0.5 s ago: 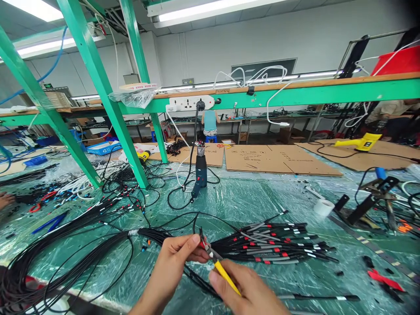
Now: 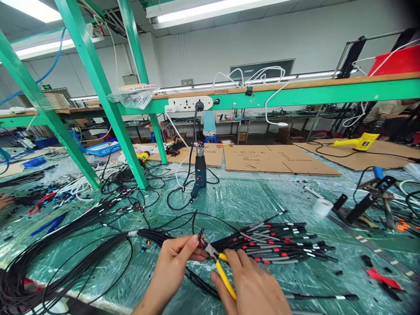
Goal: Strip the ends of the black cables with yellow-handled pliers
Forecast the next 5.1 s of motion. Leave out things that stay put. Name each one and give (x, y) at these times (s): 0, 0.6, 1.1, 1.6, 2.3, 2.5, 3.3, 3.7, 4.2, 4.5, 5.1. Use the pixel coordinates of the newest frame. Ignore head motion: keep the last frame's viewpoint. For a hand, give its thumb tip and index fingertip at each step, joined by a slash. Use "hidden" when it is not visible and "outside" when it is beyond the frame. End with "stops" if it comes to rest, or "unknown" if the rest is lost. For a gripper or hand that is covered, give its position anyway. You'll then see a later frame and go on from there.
left hand: (203, 235)/(209, 248) (203, 239)/(211, 245) (204, 240)/(210, 256) (204, 240)/(212, 253) (202, 238)/(210, 236) (203, 239)/(211, 237) (204, 242)/(208, 237) (206, 244)/(209, 239) (205, 243)/(208, 238) (204, 239)/(206, 237) (207, 240)/(206, 235)
right hand: (220, 271)/(222, 262) (213, 272)/(218, 281) (220, 270)/(222, 259) (217, 268)/(220, 273) (219, 268)/(221, 259) (219, 269)/(220, 263) (210, 269)/(216, 291) (212, 268)/(218, 281) (212, 263)/(211, 289) (215, 256)/(206, 290) (218, 257)/(208, 290)

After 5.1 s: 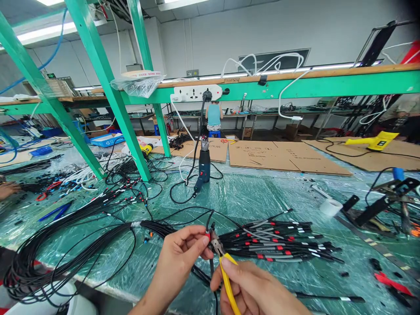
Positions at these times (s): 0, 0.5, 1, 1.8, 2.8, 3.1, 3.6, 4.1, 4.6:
yellow-handled pliers: (224, 260) (222, 263) (219, 264) (222, 261) (229, 253) (239, 253) (234, 254) stops
left hand: (213, 237)/(211, 232) (214, 234)/(211, 235) (208, 228)/(211, 244) (213, 241)/(216, 242) (210, 231)/(210, 233) (209, 231)/(211, 230) (212, 238)/(217, 232) (213, 242)/(218, 238) (214, 244)/(218, 240)
right hand: (225, 256)/(212, 286) (216, 264)/(211, 289) (215, 260)/(208, 286) (216, 256)/(208, 278) (232, 244)/(210, 264) (234, 266)/(219, 246) (233, 266)/(235, 233) (237, 264)/(235, 233) (248, 268)/(236, 237)

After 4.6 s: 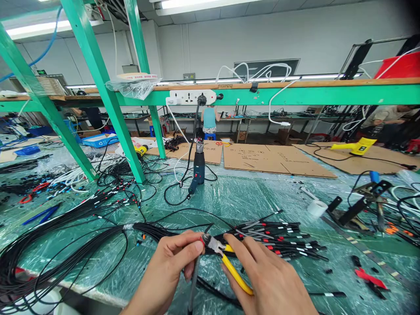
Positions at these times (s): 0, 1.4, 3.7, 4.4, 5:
yellow-handled pliers: (225, 254) (230, 280) hidden (268, 240) (242, 234)
black cable with red band and gray sleeve: (200, 242) (214, 250) (228, 255) (238, 249) (229, 255)
left hand: (205, 243)/(210, 240) (216, 241)/(218, 245) (211, 256)/(222, 239) (238, 255)/(244, 271) (237, 262)/(238, 280)
right hand: (237, 266)/(227, 236) (243, 281)/(229, 276) unknown

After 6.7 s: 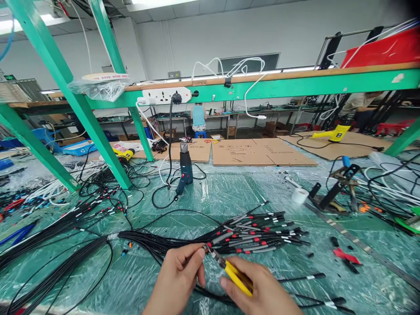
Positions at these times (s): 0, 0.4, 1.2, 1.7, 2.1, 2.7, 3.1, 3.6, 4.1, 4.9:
yellow-handled pliers: (229, 268) (226, 263) (225, 260) (225, 262) (224, 264) (227, 272) (226, 260) (225, 259) (225, 256) (225, 260)
black cable with red band and gray sleeve: (209, 247) (210, 245) (204, 242) (205, 245) (203, 244) (206, 244) (205, 241) (203, 240) (203, 242) (203, 247)
left hand: (208, 246)/(209, 271) (210, 244)/(208, 267) (202, 242)/(193, 278) (204, 243)/(190, 276) (204, 242)/(190, 272) (208, 247)/(192, 273) (207, 243)/(192, 269) (209, 245)/(208, 266) (207, 245)/(196, 270) (207, 249)/(189, 273)
right hand: (223, 277)/(224, 279) (232, 269)/(225, 252) (226, 268)/(222, 246) (230, 271)/(222, 252) (222, 271)/(219, 259) (216, 278)/(218, 290) (229, 268)/(226, 244) (231, 267)/(226, 246) (228, 263)/(225, 241) (234, 266)/(225, 242)

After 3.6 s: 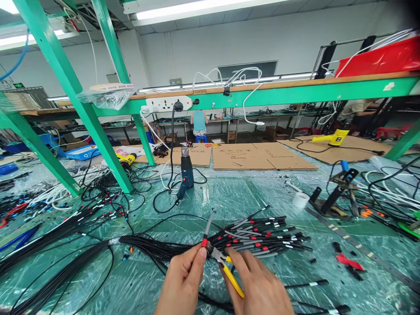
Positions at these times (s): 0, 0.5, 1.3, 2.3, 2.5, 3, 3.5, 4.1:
black cable with red band and gray sleeve: (204, 243) (204, 245) (204, 250) stops
left hand: (209, 248)/(208, 270) (208, 249)/(196, 273) (207, 252)/(191, 276) (206, 251)/(194, 275) (207, 251)/(192, 274) (207, 254)/(187, 275) (206, 253)/(193, 275) (204, 244)/(193, 282)
right hand: (232, 272)/(226, 250) (229, 268)/(225, 245) (234, 271)/(225, 246) (220, 277)/(221, 272) (229, 270)/(223, 245) (230, 273)/(222, 256) (222, 275)/(220, 262) (226, 272)/(224, 265)

